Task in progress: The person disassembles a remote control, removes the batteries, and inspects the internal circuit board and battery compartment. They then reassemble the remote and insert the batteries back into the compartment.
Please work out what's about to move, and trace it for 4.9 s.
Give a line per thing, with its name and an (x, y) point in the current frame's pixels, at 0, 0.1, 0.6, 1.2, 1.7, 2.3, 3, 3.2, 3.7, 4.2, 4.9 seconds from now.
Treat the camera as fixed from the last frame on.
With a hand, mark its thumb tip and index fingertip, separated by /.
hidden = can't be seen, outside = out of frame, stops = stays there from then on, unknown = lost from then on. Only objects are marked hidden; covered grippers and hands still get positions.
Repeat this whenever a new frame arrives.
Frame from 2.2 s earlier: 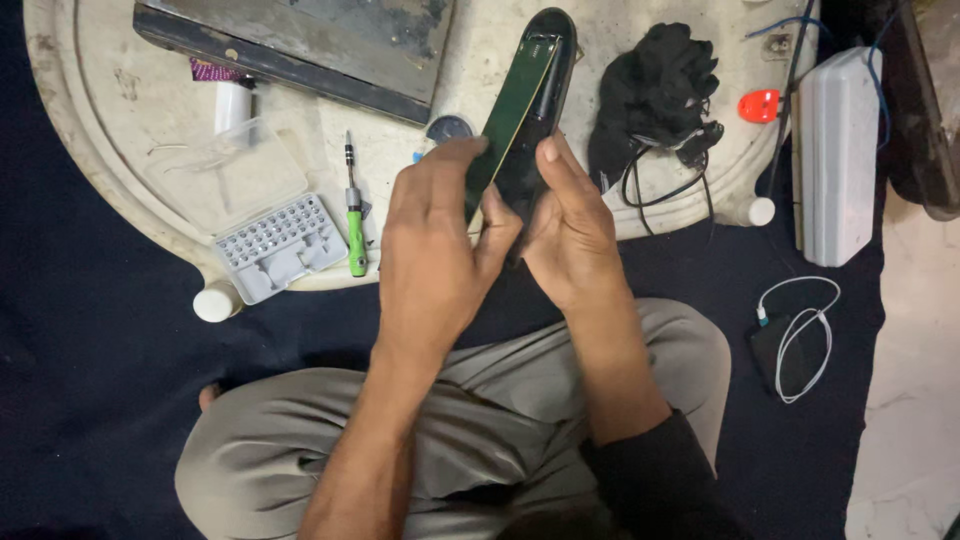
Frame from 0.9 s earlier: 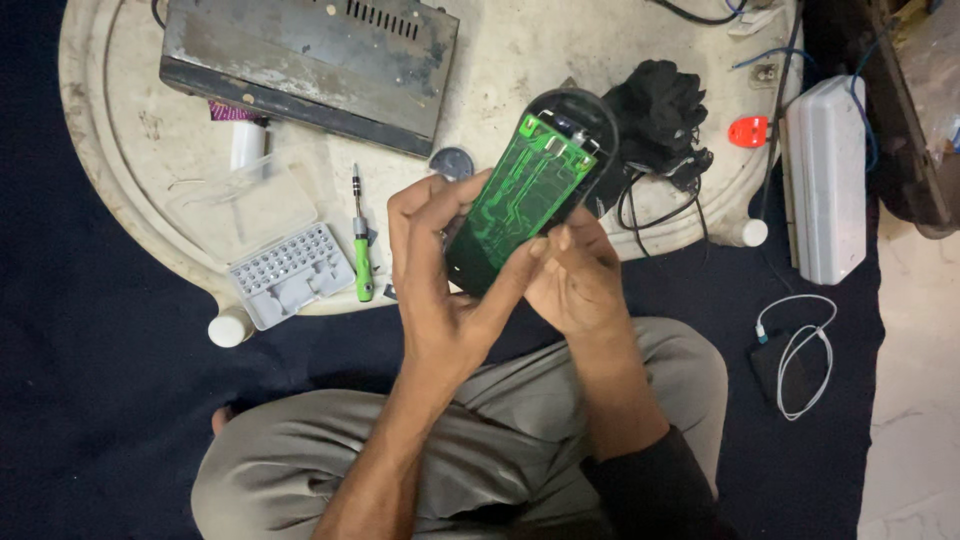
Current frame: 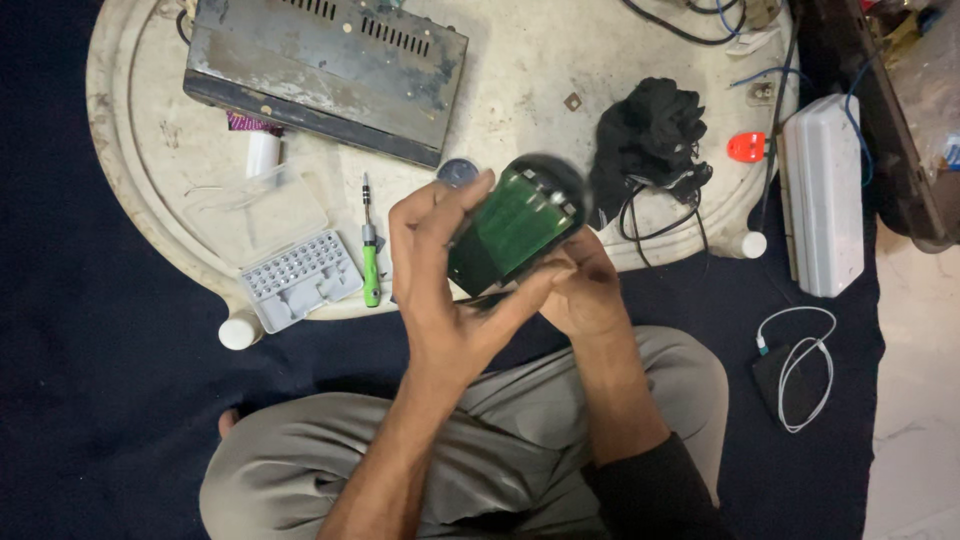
black remote back shell: (552, 210) (539, 215) (543, 208) (525, 188) (539, 194) (565, 207) (551, 202) (552, 207) (569, 221) (574, 226) (585, 229)
green and brown circuit board: (506, 234) (498, 242) (505, 234) (482, 238) (490, 234) (515, 243) (513, 237) (516, 247) (525, 256) (532, 261) (516, 259)
left hand: (561, 270)/(480, 183) (565, 263)/(481, 185) (556, 279)/(480, 175) (527, 243)/(448, 192) (531, 239)/(464, 184) (548, 247)/(497, 189) (546, 245)/(496, 179) (547, 253)/(494, 170) (565, 276)/(521, 193) (571, 279)/(521, 205) (560, 273)/(506, 195)
right hand: (558, 274)/(530, 220) (550, 276)/(523, 222) (545, 282)/(529, 208) (529, 266)/(509, 208) (558, 260)/(518, 195) (585, 240)/(533, 184) (592, 224)/(517, 178) (588, 225)/(520, 180) (604, 247)/(540, 182) (613, 260)/(541, 189) (656, 225)/(571, 177)

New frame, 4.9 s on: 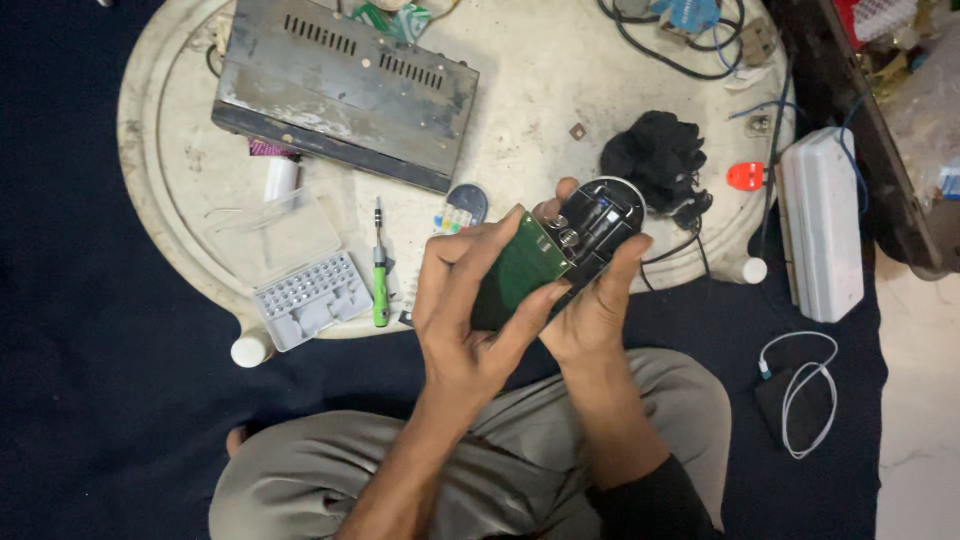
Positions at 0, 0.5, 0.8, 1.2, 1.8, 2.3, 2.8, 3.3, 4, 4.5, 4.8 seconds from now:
black remote back shell: (582, 247) (573, 251) (564, 257) (567, 264) (566, 265) (554, 265) (545, 256) (533, 262) (533, 226) (497, 230) (505, 235)
green and brown circuit board: (518, 273) (517, 268) (502, 265) (497, 263) (486, 277) (492, 275) (463, 264) hidden hidden (465, 213) (465, 213)
black battery cover: hidden hidden hidden hidden hidden hidden hidden hidden hidden (483, 205) (497, 186)
left hand: (559, 287)/(508, 214) (544, 281)/(513, 207) (514, 260)/(509, 207) (484, 245)/(495, 204) (472, 224)/(500, 194) (479, 226)/(483, 188) (433, 234)/(426, 194) (477, 226)/(471, 192) (480, 229)/(486, 187) (450, 218)/(437, 190) (485, 224)/(464, 169)
right hand: (648, 244)/(569, 199) (633, 250)/(564, 200) (639, 237)/(567, 193) (650, 239)/(558, 196) (635, 212)/(547, 184) (608, 189)/(524, 179) (610, 187)/(525, 170) (592, 203)/(512, 188) (509, 256)/(537, 193) (481, 263)/(504, 181) (512, 241)/(529, 167)

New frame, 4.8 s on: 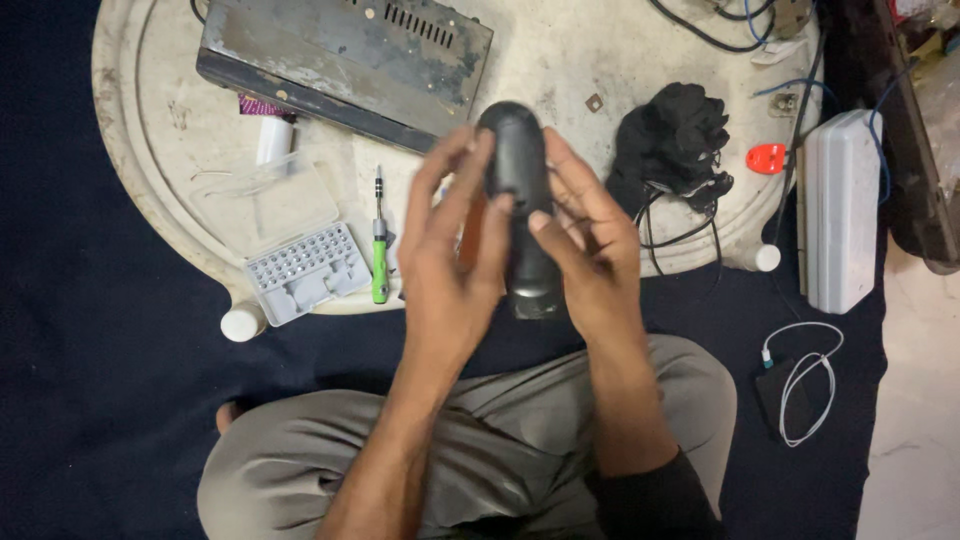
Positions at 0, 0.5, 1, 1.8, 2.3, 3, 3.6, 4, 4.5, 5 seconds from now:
black remote back shell: (523, 210) (540, 198) (529, 198) (521, 197) (519, 191) (530, 196) (533, 200) (530, 198) (529, 186) (549, 159)
black battery cover: (518, 154) (541, 144) (528, 143) (520, 146) (516, 142) (528, 146) (546, 153) (542, 151) (545, 142) (567, 153)
left hand: (503, 197)/(484, 133) (514, 222)/(514, 187) (509, 217)/(507, 188) (505, 213)/(499, 193) (506, 209)/(499, 191) (511, 211)/(488, 171) (523, 216)/(500, 153) (519, 214)/(497, 151) (512, 204)/(483, 148) (511, 211)/(509, 186)
right hand: (530, 217)/(552, 135) (537, 212)/(556, 135) (530, 212)/(541, 158) (520, 211)/(529, 155) (524, 204)/(532, 151) (539, 205)/(548, 154) (543, 216)/(544, 166) (539, 213)/(543, 165) (530, 211)/(538, 152) (532, 213)/(567, 147)

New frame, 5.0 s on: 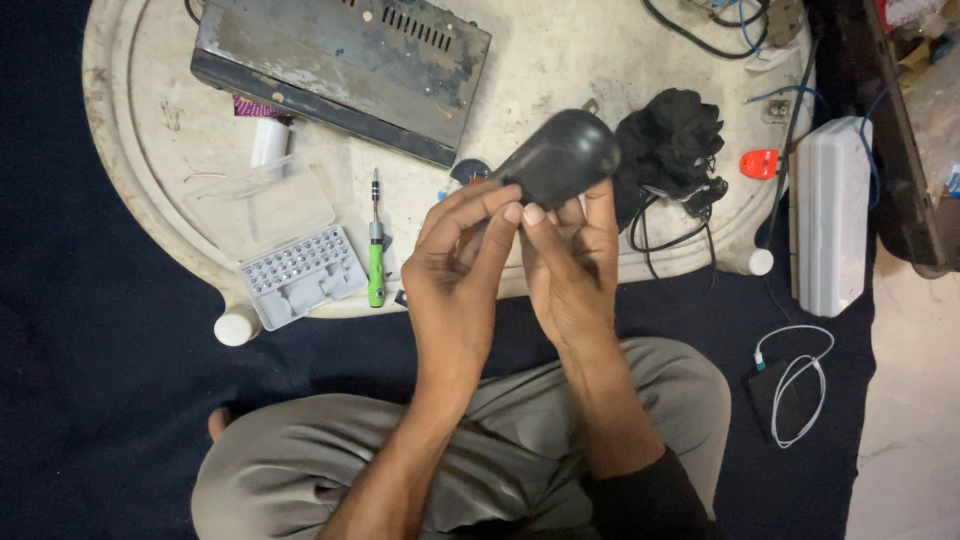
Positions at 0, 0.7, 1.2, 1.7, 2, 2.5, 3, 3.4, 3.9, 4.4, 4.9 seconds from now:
black remote back shell: (549, 165) (480, 169) (518, 154) (508, 158) (503, 166) (502, 172) (495, 169) (515, 162) (539, 172) (555, 175) (568, 162)
black battery cover: (567, 159) (543, 233) (537, 235) (514, 251) hidden hidden hidden (514, 256) (467, 232) hidden hidden
blue AAA battery: hidden hidden hidden hidden hidden hidden hidden hidden (540, 251) (555, 238) (560, 238)
blue AAA battery: hidden hidden hidden hidden hidden hidden hidden hidden (525, 250) (542, 238) hidden
left hand: (511, 217)/(509, 192) (582, 284)/(477, 195) (546, 229)/(502, 194) (540, 234)/(508, 206) (523, 226)/(509, 207) (519, 226)/(509, 207) (517, 231)/(499, 221) (541, 230)/(498, 212) (440, 197)/(458, 191) (467, 215)/(472, 196) (541, 250)/(548, 212)
right hand: (531, 219)/(566, 152) (651, 205)/(544, 226) (565, 210)/(532, 170) (560, 199)/(511, 200) (549, 203)/(520, 219) (542, 202)/(506, 219) (518, 214)/(512, 236) (555, 189)/(501, 178) (567, 182)/(505, 165) (576, 184)/(533, 170) (592, 188)/(549, 162)

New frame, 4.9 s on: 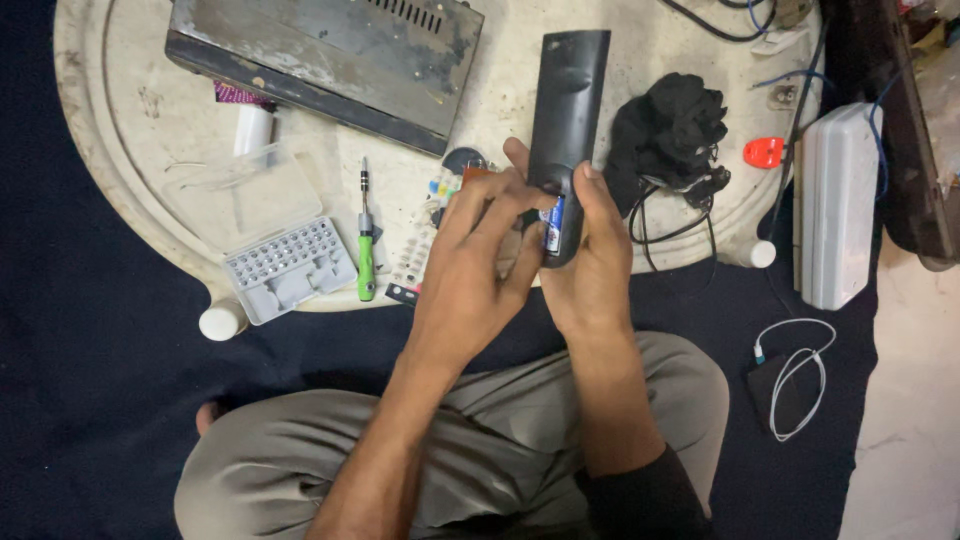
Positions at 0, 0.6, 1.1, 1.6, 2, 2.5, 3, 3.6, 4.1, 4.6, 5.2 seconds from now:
black remote back shell: (566, 145) (535, 142) (553, 132) (565, 125) (567, 123) (576, 123) (540, 138) (549, 129) (522, 136) (566, 127) (570, 127)
blue AAA battery: (557, 225) (541, 224) (457, 201) hidden hidden hidden hidden hidden hidden (492, 257) (512, 248)
blue AAA battery: hidden hidden (543, 224) (557, 220) (556, 210) (566, 209) (538, 201) (542, 213) (536, 219) (561, 213) (507, 232)
left hand: (537, 238)/(544, 198) (550, 238)/(538, 194) (470, 192)/(472, 185) (552, 244)/(544, 191) (525, 267)/(547, 232) (530, 256)/(548, 224) (538, 233)/(536, 205) (528, 225)/(508, 212) (549, 247)/(522, 220) (536, 236)/(532, 216) (475, 199)/(531, 201)
right hand: (591, 173)/(546, 145) (568, 166)/(560, 182) (591, 166)/(578, 165) (598, 164)/(576, 168) (598, 163)/(581, 166) (606, 157)/(590, 168) (573, 169)/(558, 179) (578, 163)/(541, 144) (533, 181)/(537, 190) (597, 158)/(568, 154) (599, 172)/(577, 170)

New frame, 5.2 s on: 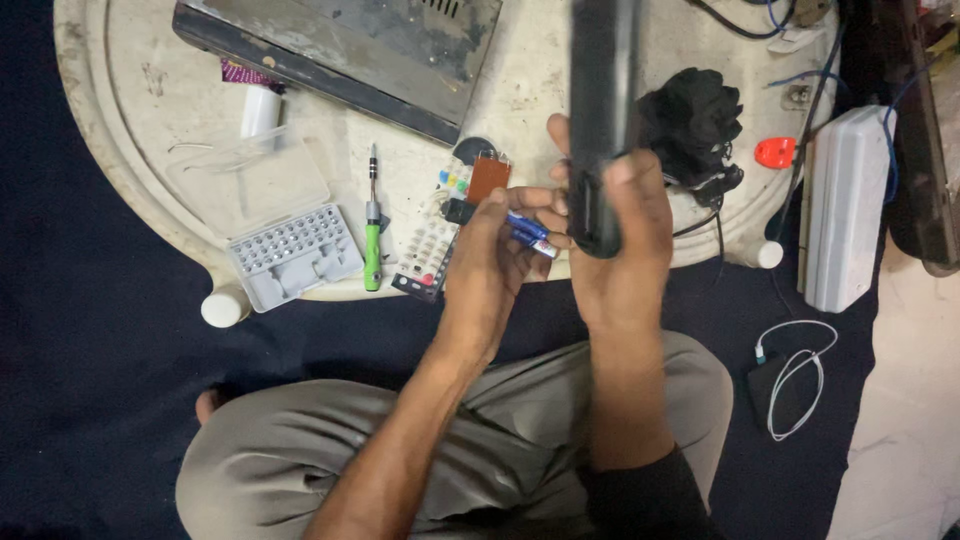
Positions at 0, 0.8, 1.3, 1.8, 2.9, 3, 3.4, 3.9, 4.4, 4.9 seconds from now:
black remote back shell: (602, 120) (619, 118) (569, 169) (541, 158) (556, 179) stops
blue AAA battery: (531, 243) (405, 207) (495, 234) (493, 210) (510, 230) (514, 236) (513, 232) (512, 226) (501, 228) (490, 228)
blue AAA battery: (526, 226) (510, 231) (501, 233) hidden (529, 235) (531, 241) (528, 234) (522, 222) (514, 223) (502, 225)
small metal battery spring: hidden hidden hidden (612, 150) (612, 150) (612, 150) (580, 200) (598, 214) (582, 207) hidden
left hand: (495, 191)/(552, 196) (425, 186)/(441, 196) (528, 217)/(534, 211) (516, 202)/(520, 191) (516, 210)/(520, 199) (522, 222)/(527, 208) (529, 213)/(541, 206) (556, 212)/(559, 201) (552, 209)/(551, 192) (534, 206)/(527, 204)
right hand: (628, 168)/(603, 165) (651, 151)/(619, 140) (594, 165)/(572, 179) (558, 176)/(563, 154) (592, 165)/(614, 135) (591, 162)/(611, 137) (566, 198)/(567, 190) (575, 219)/(602, 191) (567, 215)/(578, 195) (529, 242)/(571, 175)

